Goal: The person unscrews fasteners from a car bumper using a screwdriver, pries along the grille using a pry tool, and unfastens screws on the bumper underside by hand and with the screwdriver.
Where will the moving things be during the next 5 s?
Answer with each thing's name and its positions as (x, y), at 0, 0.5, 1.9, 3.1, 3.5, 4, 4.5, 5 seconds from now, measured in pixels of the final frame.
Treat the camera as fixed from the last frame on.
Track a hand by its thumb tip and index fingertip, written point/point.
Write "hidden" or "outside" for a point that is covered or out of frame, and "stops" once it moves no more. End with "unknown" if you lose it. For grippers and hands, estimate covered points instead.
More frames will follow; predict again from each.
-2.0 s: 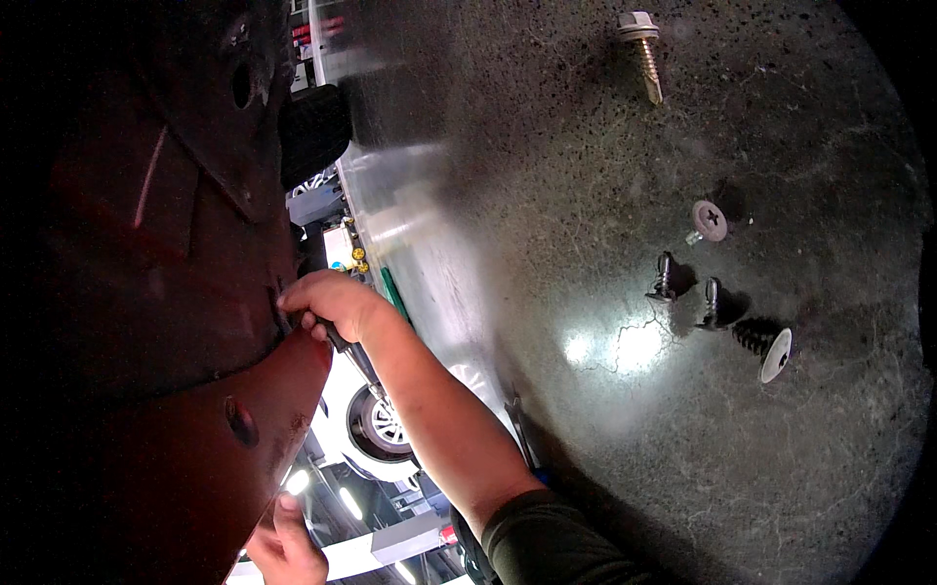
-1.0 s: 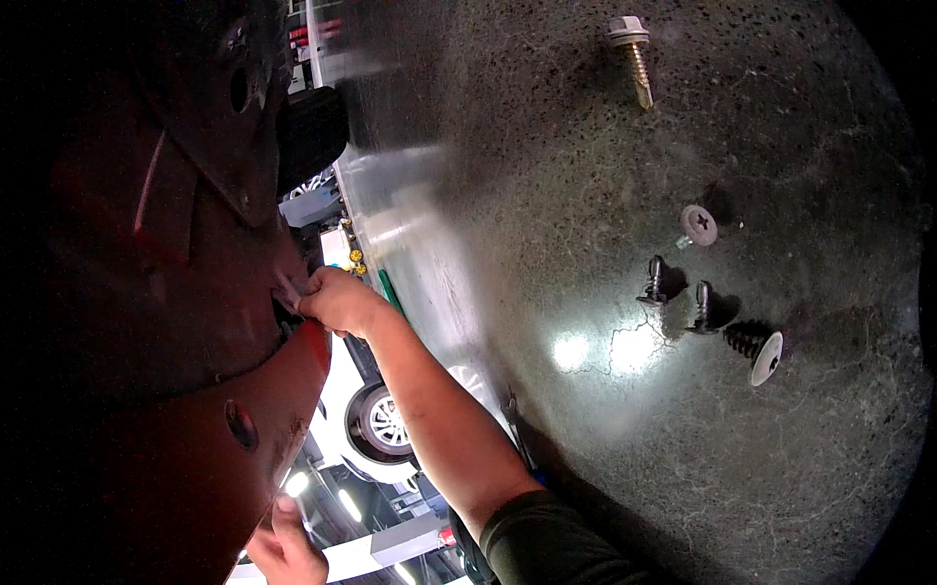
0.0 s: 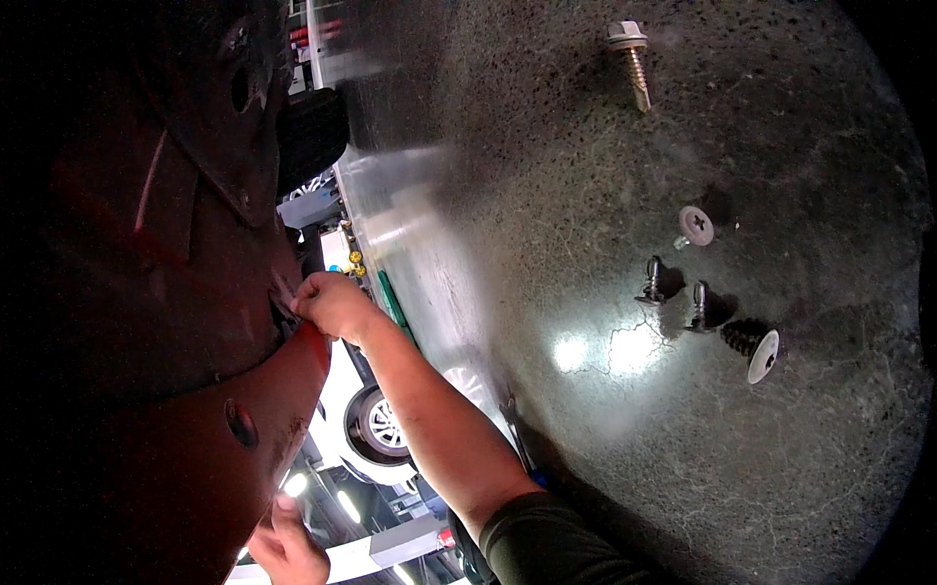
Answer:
black-handled screwdriver: hidden hidden (286, 349) (271, 381) (272, 376) (272, 386) (282, 393) (280, 385)
left hand: (267, 496)/(243, 469) (279, 489)/(254, 470) (277, 501)/(225, 451) unknown
right hand: (292, 305)/(300, 306) (287, 307)/(296, 301) (246, 375)/(234, 349) (252, 416)/(212, 384) (248, 422)/(216, 385) (251, 408)/(219, 376) (260, 406)/(219, 376) (257, 389)/(241, 330)

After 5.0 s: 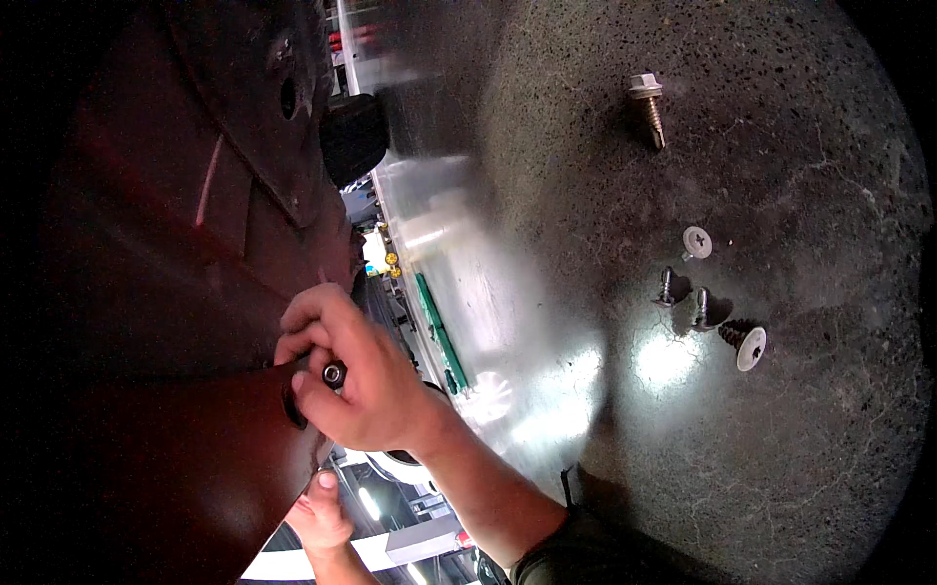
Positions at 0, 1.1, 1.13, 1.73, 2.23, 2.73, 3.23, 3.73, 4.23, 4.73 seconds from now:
black-handled screwdriver: (334, 376) (344, 358) (344, 358) (343, 360) (411, 330) (424, 403) (418, 415) (418, 418) (421, 410) (416, 407)
left hand: (319, 470)/(282, 429) (320, 471)/(269, 429) (320, 471)/(269, 430) (312, 477)/(268, 432) (321, 457)/(293, 416) (314, 461)/(280, 421) (328, 455)/(299, 429) (324, 467)/(288, 423) (323, 459)/(303, 430) (325, 469)/(285, 424)
right hand: (311, 378)/(299, 324) (318, 361)/(306, 320) (318, 361)/(306, 322) (316, 355)/(299, 340) (382, 308)/(387, 277) (507, 427)/(523, 389) (532, 436)/(536, 396) (526, 432)/(529, 393) (520, 412)/(514, 371) (523, 394)/(517, 353)

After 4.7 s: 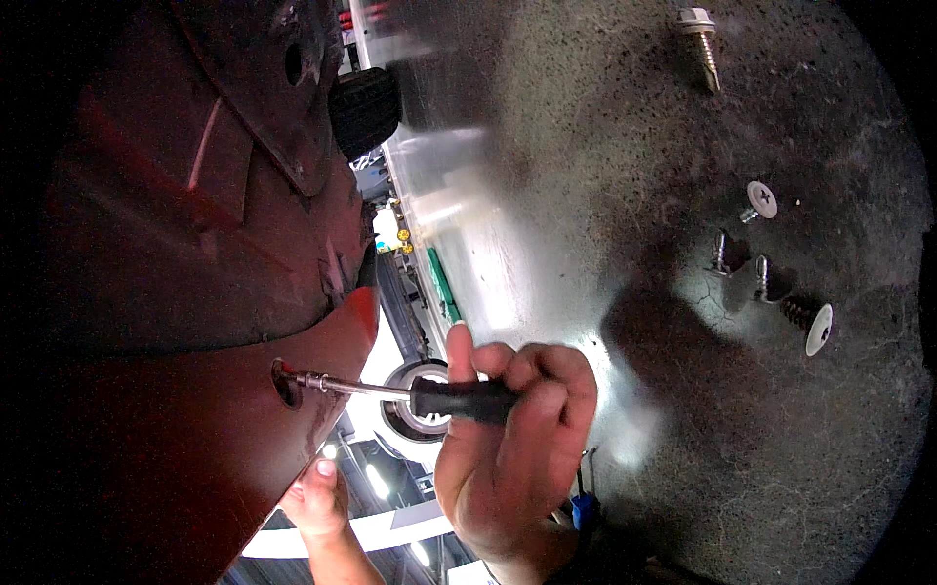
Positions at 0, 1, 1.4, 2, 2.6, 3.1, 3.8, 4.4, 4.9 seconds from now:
black-handled screwdriver: (423, 398) (411, 397) (412, 389) (418, 405) (414, 406) (415, 400) (418, 382) (415, 403) (405, 410)
left hand: (323, 460)/(281, 410) (301, 468)/(250, 405) (299, 469)/(255, 403) (303, 465)/(275, 430) (312, 459)/(267, 402) (327, 424)/(292, 398) (329, 421)/(289, 390) (327, 420)/(280, 392) (328, 422)/(280, 391)
right hand: (548, 386)/(542, 337) (493, 380)/(474, 377) (491, 404)/(496, 368) (515, 417)/(500, 384) (512, 419)/(528, 373) (601, 371)/(526, 351) (507, 408)/(534, 357) (487, 411)/(528, 371) (601, 404)/(537, 423)

